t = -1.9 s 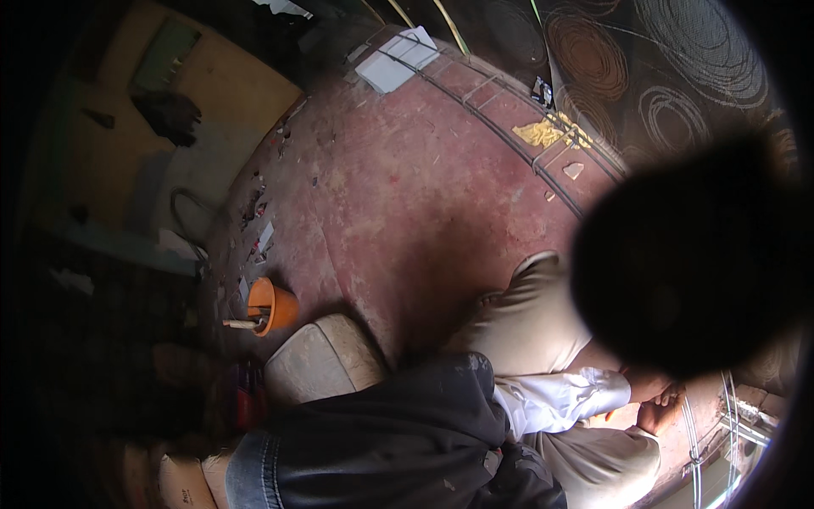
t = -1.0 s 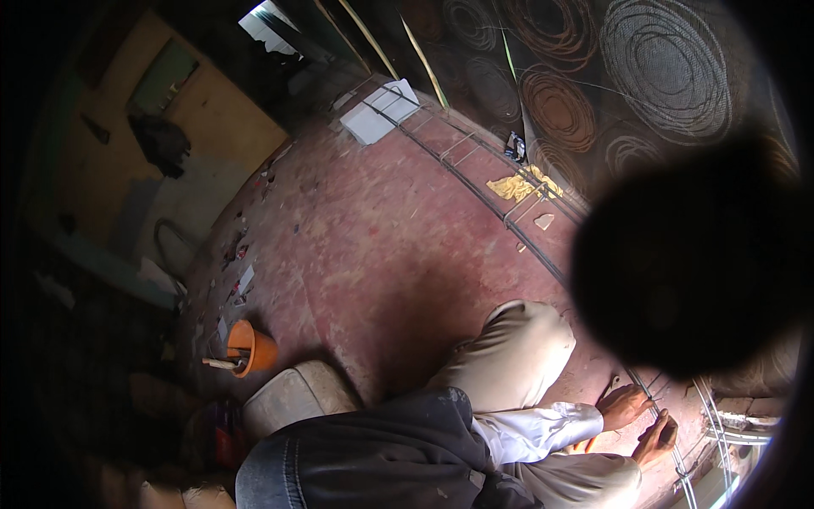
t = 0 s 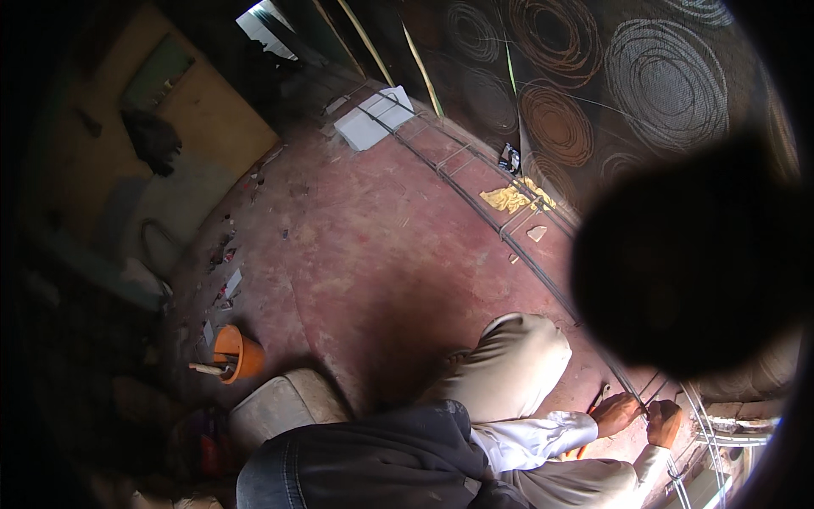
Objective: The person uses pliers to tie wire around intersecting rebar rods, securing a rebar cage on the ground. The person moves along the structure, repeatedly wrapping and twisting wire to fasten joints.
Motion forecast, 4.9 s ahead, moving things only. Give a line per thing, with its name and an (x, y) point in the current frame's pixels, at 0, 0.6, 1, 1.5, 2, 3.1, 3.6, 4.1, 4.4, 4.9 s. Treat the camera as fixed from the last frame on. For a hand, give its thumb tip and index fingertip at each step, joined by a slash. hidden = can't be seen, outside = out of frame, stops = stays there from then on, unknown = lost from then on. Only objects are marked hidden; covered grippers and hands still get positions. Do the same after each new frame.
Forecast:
orange-handled pliers: (584, 443) (584, 443) (584, 443) (584, 443) (584, 443) (584, 443) (584, 443) (584, 443) (587, 420) (586, 442)
piece of thin tie wire: (644, 406) (629, 416) (617, 424) (623, 418) (647, 397) (657, 413) (641, 426) (612, 432) (619, 430) (620, 430)
left hand: (640, 409)/(638, 405) (627, 412)/(626, 409) (625, 405)/(622, 403) (625, 403)/(618, 405) (642, 384)/(637, 379) (630, 407)/(640, 405) (632, 412)/(639, 409) stops
right hand: (655, 403)/(655, 409) (641, 412)/(642, 409) (628, 420)/(633, 412) (629, 413)/(636, 408) (628, 405)/(635, 407) (633, 433)/(645, 434) (649, 424)/(647, 429) (628, 428)/(612, 427) (571, 435)/(592, 431) (572, 450)/(570, 456)

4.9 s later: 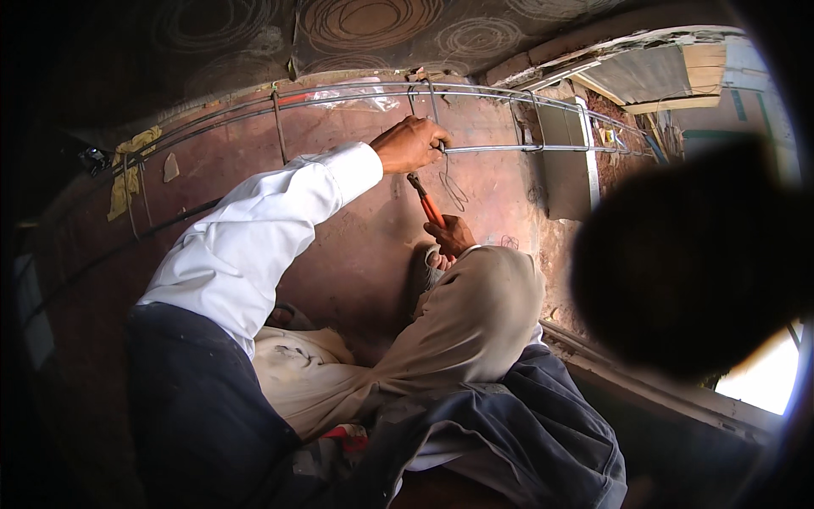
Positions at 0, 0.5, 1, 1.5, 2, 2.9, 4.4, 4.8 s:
orange-handled pliers: (430, 210) (489, 195) (482, 190) (482, 183) (489, 175) (481, 189) (469, 181) (485, 202)
piece of thin tie wire: (452, 182) (455, 184) (456, 183) (456, 183) (454, 185) (478, 164) (432, 152) (432, 153)
left hand: (441, 156)/(448, 144) (441, 155)/(449, 143) (441, 158)/(451, 149) (441, 157)/(450, 148) (442, 155)/(452, 148) (442, 155)/(467, 131) (492, 197)/(498, 189) (484, 199)/(495, 189)
right hand: (432, 229)/(436, 231) (496, 231)/(493, 215) (497, 224)/(493, 214) (505, 220)/(505, 209) (522, 205)/(520, 193) (501, 208)/(501, 216) (496, 209)/(496, 224) (502, 221)/(517, 188)

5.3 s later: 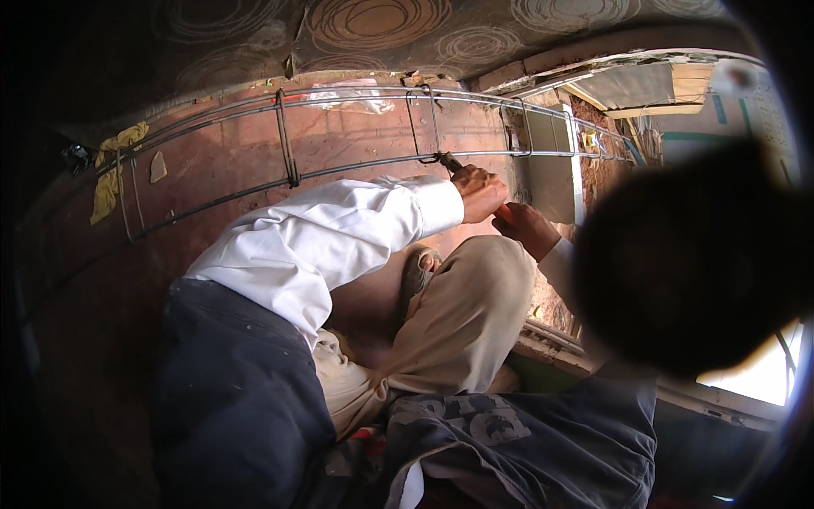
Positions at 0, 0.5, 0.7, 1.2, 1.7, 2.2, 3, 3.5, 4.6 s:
orange-handled pliers: (481, 191) (489, 210) (490, 201) (472, 195) (470, 192) (488, 211) (391, 214) stops
piece of thin tie wire: (434, 158) (434, 158) (436, 159) (442, 161) (440, 159) (440, 160) (514, 146) (533, 123) (486, 79)
left hand: (485, 200)/(485, 197) (486, 198)/(491, 195) (489, 198)/(495, 190) (486, 207)/(478, 187) (486, 202)/(478, 186) (478, 196)/(470, 192) (509, 115)/(506, 140) (535, 99)/(522, 125) (457, 80)/(455, 73)
right hand: (493, 219)/(502, 220) (505, 224)/(515, 200) (514, 216)/(519, 197) (495, 221)/(508, 215) (491, 222)/(508, 210) (487, 227)/(502, 219) (408, 236)/(420, 218) (530, 153)/(533, 143) (506, 97)/(507, 93)

